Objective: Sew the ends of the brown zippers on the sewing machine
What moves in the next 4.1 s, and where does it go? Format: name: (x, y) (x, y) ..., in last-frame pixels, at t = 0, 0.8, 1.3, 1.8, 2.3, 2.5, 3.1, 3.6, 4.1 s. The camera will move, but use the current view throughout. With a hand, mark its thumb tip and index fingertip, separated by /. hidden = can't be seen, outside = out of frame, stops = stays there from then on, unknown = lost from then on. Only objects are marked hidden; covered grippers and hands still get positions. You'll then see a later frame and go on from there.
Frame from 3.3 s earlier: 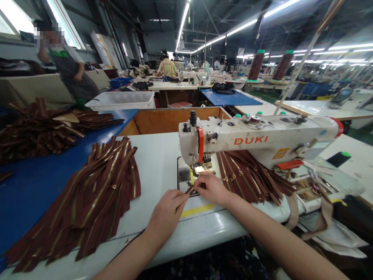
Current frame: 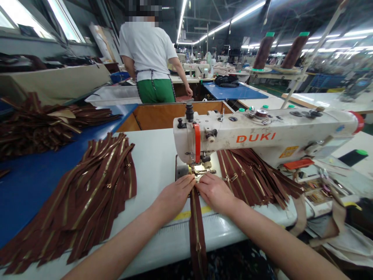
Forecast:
brown zipper with gold teeth: (196, 232) (196, 227) (194, 214) (194, 211) (193, 223) (193, 225) (194, 226) (196, 229) (196, 231)
left hand: (186, 190)/(196, 182) (188, 188)/(196, 183) (185, 188)/(195, 181) (184, 190)/(195, 181) (184, 197)/(196, 184) (183, 199)/(197, 186) (185, 198)/(198, 186) (187, 193)/(196, 183) (190, 189)/(197, 181)
right hand: (197, 188)/(197, 191) (197, 189)/(198, 191) (196, 188)/(198, 191) (196, 189)/(196, 191) (200, 178)/(196, 180) (196, 178)/(193, 179) (195, 175)/(196, 179) (200, 188)/(197, 190) (198, 193)/(197, 192)

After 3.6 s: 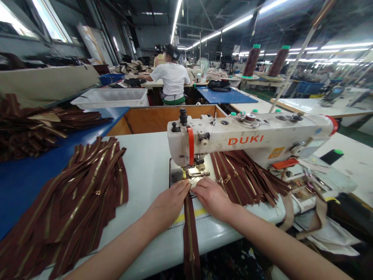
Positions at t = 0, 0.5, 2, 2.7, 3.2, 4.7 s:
brown zipper with gold teeth: (191, 233) (191, 235) (192, 232) (191, 229) (191, 222) (191, 224)
left hand: (181, 196)/(190, 186) (184, 193)/(192, 184) (185, 188)/(190, 185) (184, 185)/(187, 184) stops

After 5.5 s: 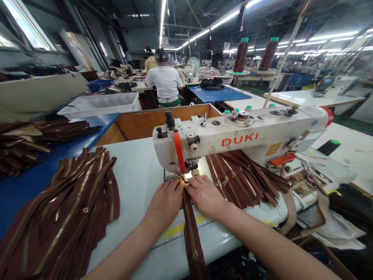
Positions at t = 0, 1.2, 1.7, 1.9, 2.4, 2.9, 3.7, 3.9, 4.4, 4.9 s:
brown zipper with gold teeth: (192, 233) (193, 232) (192, 222) (191, 219) (191, 221) (194, 234) stops
left hand: (180, 191)/(184, 189) (192, 255)/(201, 237) (199, 244)/(204, 227) (199, 244)/(205, 227) (199, 246)/(207, 229) (187, 234)/(200, 222) (186, 222)/(196, 215) (186, 222)/(195, 215) (187, 224)/(196, 217) (189, 225)/(195, 215)
right hand: (188, 193)/(186, 190) (200, 223)/(196, 224) (202, 222)/(195, 226) (201, 222)/(193, 224) (199, 222)/(191, 224) (198, 227)/(191, 222) (202, 224)/(195, 220) (199, 225)/(195, 223) stops

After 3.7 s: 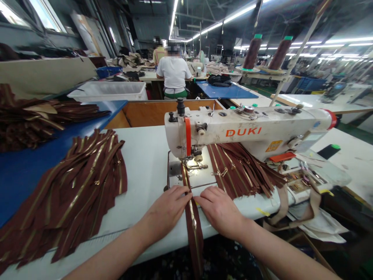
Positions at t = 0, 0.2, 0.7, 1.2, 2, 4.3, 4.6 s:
left hand: (186, 202)/(195, 197) (186, 201)/(194, 197) (187, 203)/(195, 199) (188, 204)/(194, 197) (187, 185)/(190, 181) unknown
right hand: (200, 205)/(194, 201) (197, 206)/(194, 204) (199, 210)/(194, 203) (198, 208)/(195, 203) (193, 186)/(193, 185) (222, 182)/(217, 174) (222, 181)/(218, 175)

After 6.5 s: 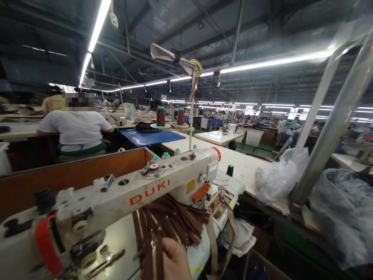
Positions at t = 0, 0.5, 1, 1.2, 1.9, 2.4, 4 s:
brown zipper with gold teeth: (153, 257) outside outside outside outside outside outside

